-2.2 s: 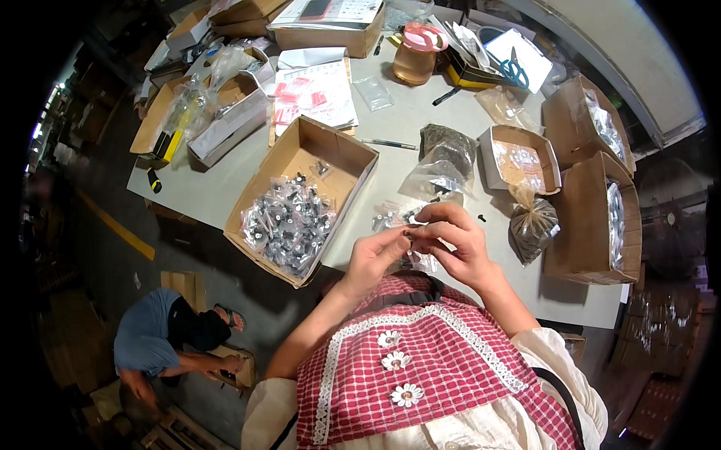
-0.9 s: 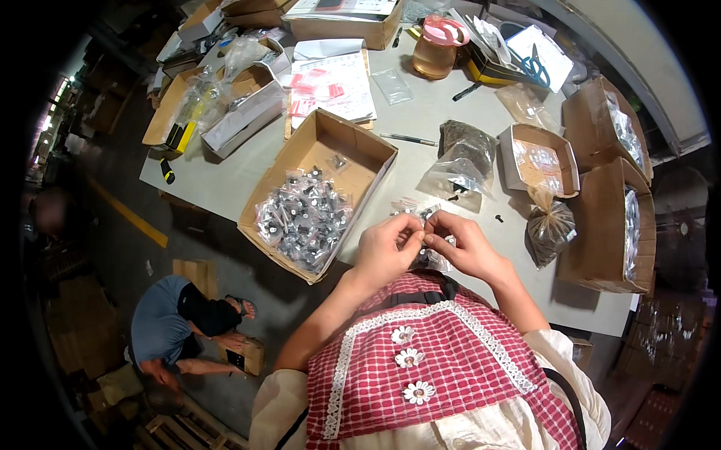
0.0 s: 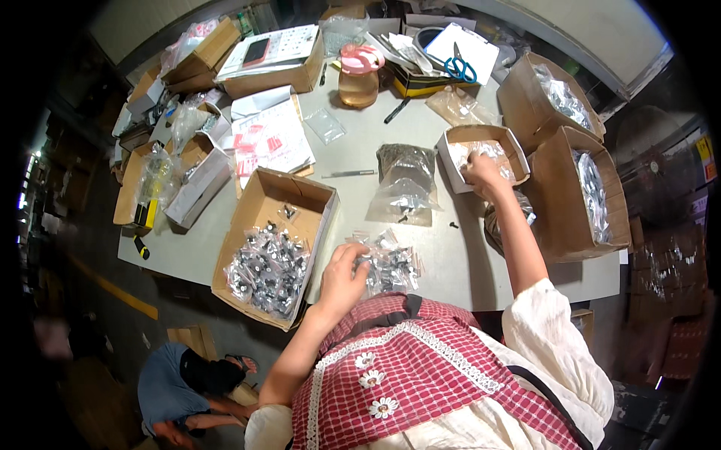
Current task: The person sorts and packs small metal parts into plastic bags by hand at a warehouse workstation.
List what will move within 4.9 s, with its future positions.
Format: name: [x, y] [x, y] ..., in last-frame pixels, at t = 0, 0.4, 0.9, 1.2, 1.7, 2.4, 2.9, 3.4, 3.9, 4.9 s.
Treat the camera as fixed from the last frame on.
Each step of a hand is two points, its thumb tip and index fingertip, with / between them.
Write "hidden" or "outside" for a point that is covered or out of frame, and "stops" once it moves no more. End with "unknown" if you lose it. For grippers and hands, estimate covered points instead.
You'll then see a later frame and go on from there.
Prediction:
small clear zip bag: hidden [464, 156] [386, 243] [376, 249] [381, 245] [382, 253] [382, 259] [395, 267] [390, 252] hidden
left hand: [364, 265]/[364, 252] [362, 262]/[364, 251] [383, 253]/[382, 252] [372, 255]/[364, 238] [374, 251]/[367, 230] [380, 260]/[380, 263] [385, 259]/[378, 264] [386, 270]/[379, 271] [387, 270]/[376, 249] [395, 258]/[379, 247]
right hand: [466, 172]/[468, 167] [472, 156]/[467, 152] [396, 248]/[388, 226] [385, 252]/[382, 238] [390, 248]/[393, 248] [390, 259]/[395, 261] [393, 257]/[399, 261] [395, 263]/[401, 265] [393, 247]/[387, 230] [421, 200]/[412, 180]

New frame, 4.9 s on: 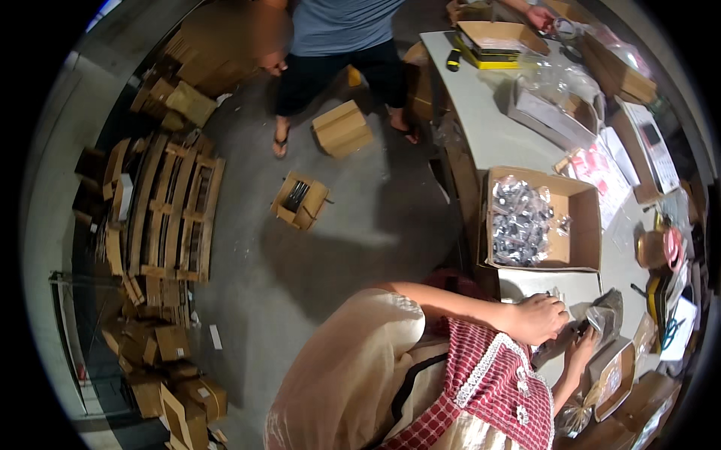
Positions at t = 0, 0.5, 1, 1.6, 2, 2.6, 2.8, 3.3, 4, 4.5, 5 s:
small clear zip bag: hidden hidden [547, 325] [541, 329] [551, 336] [556, 339] [558, 339] [561, 339] [568, 337] [555, 341] [539, 344]
few small black screws: hidden hidden [577, 336] [561, 359] [565, 345] [563, 342] hidden hidden hidden hidden hidden
left hand: [551, 337]/[557, 320] [550, 342]/[556, 323] [543, 336]/[551, 322] [537, 338]/[547, 326] [542, 343]/[559, 332] [545, 343]/[563, 332] [546, 346]/[563, 336] [550, 337]/[560, 333] [565, 330]/[573, 324] [562, 332]/[561, 331] [543, 337]/[543, 333]
right hand: [577, 335]/[592, 322] [578, 335]/[587, 324] [568, 347]/[573, 340] [563, 363]/[566, 360] [563, 352]/[572, 347] [557, 356]/[571, 344] [554, 362]/[566, 347] [552, 352]/[561, 344] [573, 348]/[576, 344] [564, 339]/[560, 340] [539, 352]/[539, 352]

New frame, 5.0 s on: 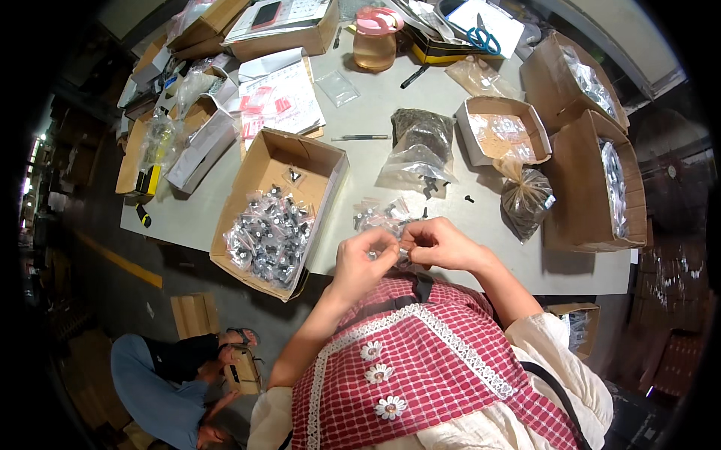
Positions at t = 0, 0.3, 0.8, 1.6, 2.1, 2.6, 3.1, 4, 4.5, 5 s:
small clear zip bag: [402, 253] [403, 252] [369, 230] hidden hidden hidden hidden hidden hidden hidden
small clear zip bag: hidden hidden hidden [428, 218] [403, 247] [408, 298] [423, 252] [422, 250] [429, 253] [431, 253]
few small black screws: hidden hidden hidden hidden hidden hidden hidden [428, 192] [438, 247] [436, 252]
left hand: [395, 248]/[392, 244] [393, 246]/[392, 246] [368, 227]/[371, 220] [427, 227]/[424, 193] [408, 258]/[392, 244] [402, 291]/[400, 288] [428, 267]/[423, 260] [422, 263]/[419, 246] [427, 261]/[420, 233] [428, 258]/[422, 231]
right hand: [410, 256]/[412, 253] [418, 257]/[420, 254] [474, 137]/[486, 133] [436, 230]/[441, 220] [425, 250]/[410, 237] [432, 230]/[423, 224] [429, 196]/[428, 189] [432, 215]/[431, 208] [446, 253]/[435, 244] [449, 254]/[436, 246]

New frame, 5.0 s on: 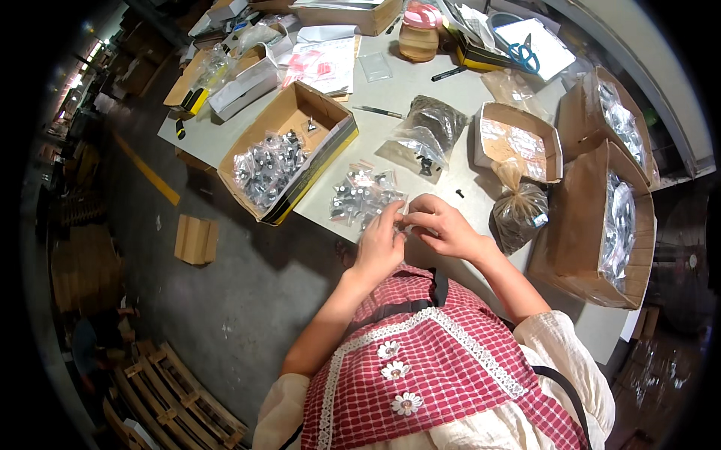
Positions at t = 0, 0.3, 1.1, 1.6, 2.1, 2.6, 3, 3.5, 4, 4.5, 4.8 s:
small clear zip bag: [402, 226] [403, 223] [397, 217] [397, 218] [404, 214] [408, 215] [400, 222] [365, 182] hidden hidden hidden
small clear zip bag: hidden hidden hidden hidden hidden hidden hidden hidden [505, 141] [393, 191] [376, 191]
left hand: [401, 233]/[400, 202] [404, 230]/[400, 201] [408, 219]/[409, 203] [402, 219]/[403, 205] [401, 213]/[406, 200] [401, 218]/[402, 211] [396, 214]/[391, 212] [362, 177]/[366, 177] [358, 179]/[363, 175] [392, 189]/[394, 186] [368, 194]/[377, 190]
right hand: [420, 233]/[407, 220] [418, 231]/[415, 221] [430, 224]/[421, 211] [421, 216]/[424, 205] [419, 213]/[424, 203] [416, 218]/[418, 199] [405, 221]/[409, 215] [493, 143]/[495, 138] [507, 136]/[505, 140] [425, 196]/[426, 191] [425, 182]/[437, 178]

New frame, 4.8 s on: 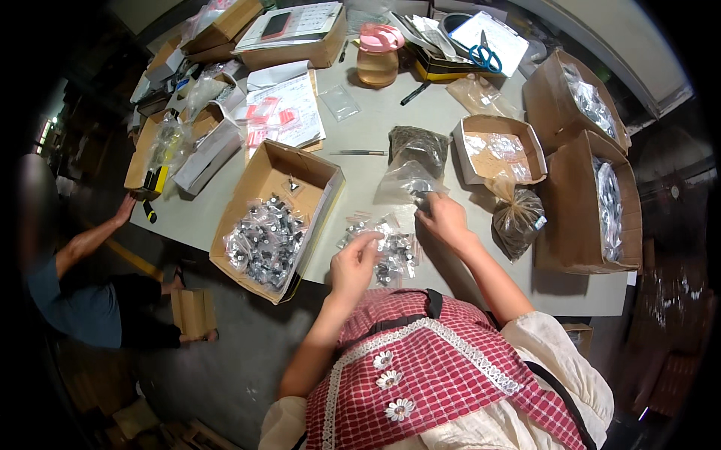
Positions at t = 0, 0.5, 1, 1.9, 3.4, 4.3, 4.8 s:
small clear zip bag: [381, 238] [382, 241] [383, 237] [409, 262] [410, 245] [412, 251] [417, 248]
few small black screws: [421, 200] [425, 199] [429, 213] [429, 240] [424, 243] hidden hidden
left hand: [374, 244]/[381, 237] [378, 247]/[382, 240] [386, 251]/[381, 252] [405, 262]/[406, 254] [408, 258]/[405, 249] [408, 260]/[407, 224] [399, 255]/[399, 236]
right hand: [420, 213]/[430, 204] [427, 214]/[427, 207] [425, 220]/[430, 215] [430, 246]/[433, 241] [431, 249]/[428, 237] [430, 258]/[416, 245] [436, 245]/[438, 238]

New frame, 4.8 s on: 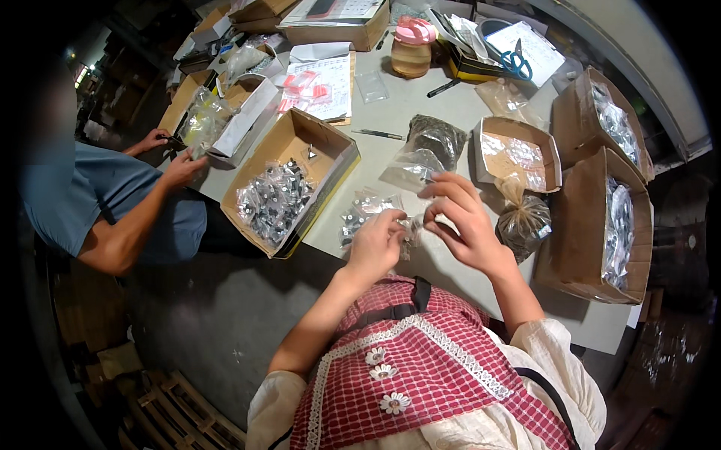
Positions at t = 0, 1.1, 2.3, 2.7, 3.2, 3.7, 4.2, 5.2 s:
small clear zip bag: [413, 228] [368, 212] hidden hidden hidden hidden hidden hidden
small clear zip bag: hidden hidden [499, 151] [465, 171] [411, 234] [408, 240] stops
left hand: [397, 234]/[400, 215] [373, 214]/[374, 216] [366, 223]/[369, 216] [402, 222]/[394, 201] [407, 232]/[405, 232] [400, 231]/[397, 226] [402, 239]/[402, 247] [406, 248]/[397, 223]
right hand: [431, 227]/[433, 219] [430, 226]/[433, 223] [501, 146]/[505, 147] [473, 171]/[475, 171] [417, 226]/[414, 217] [416, 243]/[418, 243] [409, 248]/[413, 252] [409, 232]/[413, 226]

